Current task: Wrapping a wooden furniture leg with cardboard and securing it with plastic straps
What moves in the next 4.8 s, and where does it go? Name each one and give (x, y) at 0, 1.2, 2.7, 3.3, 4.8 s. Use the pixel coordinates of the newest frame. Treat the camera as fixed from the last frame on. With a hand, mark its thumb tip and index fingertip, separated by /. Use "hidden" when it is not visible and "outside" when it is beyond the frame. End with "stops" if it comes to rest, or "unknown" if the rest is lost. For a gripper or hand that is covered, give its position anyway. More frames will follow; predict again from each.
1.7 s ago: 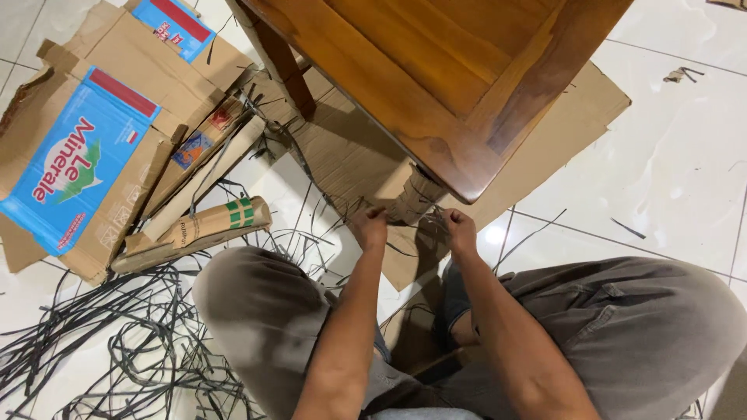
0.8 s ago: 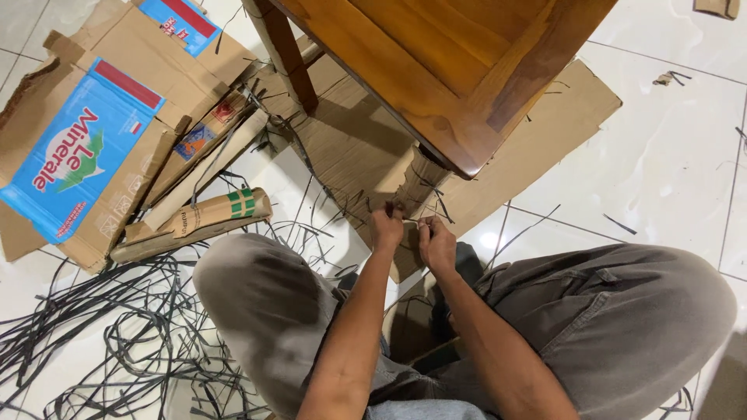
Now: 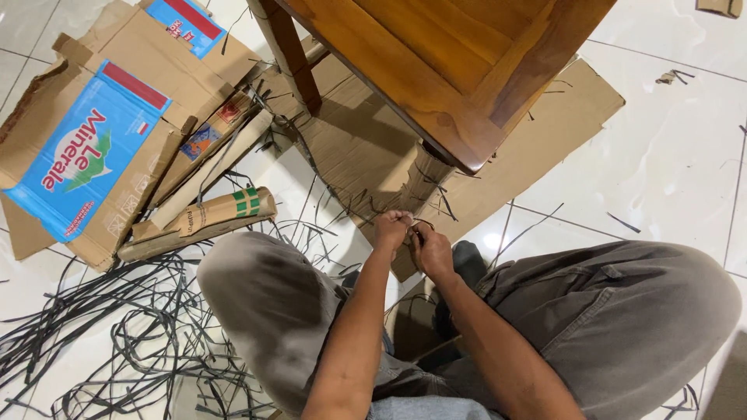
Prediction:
right hand: (413, 236)/(412, 233) (417, 218)/(417, 220) (418, 228)/(420, 223) (418, 227)/(415, 223) (423, 222)/(423, 219)

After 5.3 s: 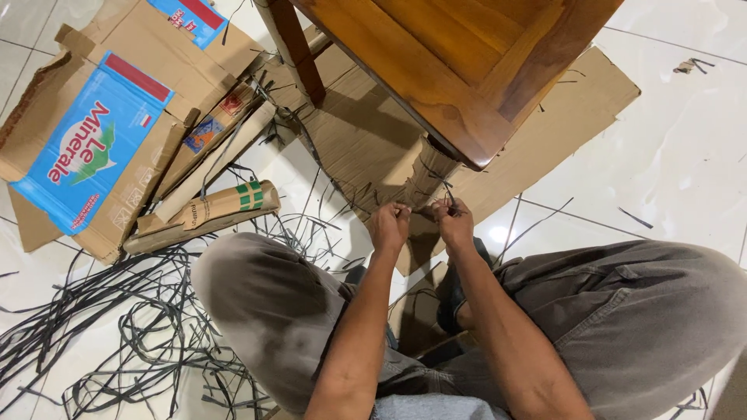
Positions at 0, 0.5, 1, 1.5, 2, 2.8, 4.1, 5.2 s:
left hand: (405, 210)/(405, 212) (409, 212)/(414, 212) (415, 221)/(420, 218) (413, 216)/(415, 214) (419, 217)/(424, 213) (420, 223)/(420, 217) (409, 209)/(414, 206) (418, 208)/(414, 209)
right hand: (437, 205)/(436, 204) (429, 219)/(428, 227) (431, 217)/(428, 216) (442, 213)/(437, 210) (435, 219)/(435, 219) (419, 214)/(421, 213) (423, 211)/(424, 211) (421, 207)/(425, 215)

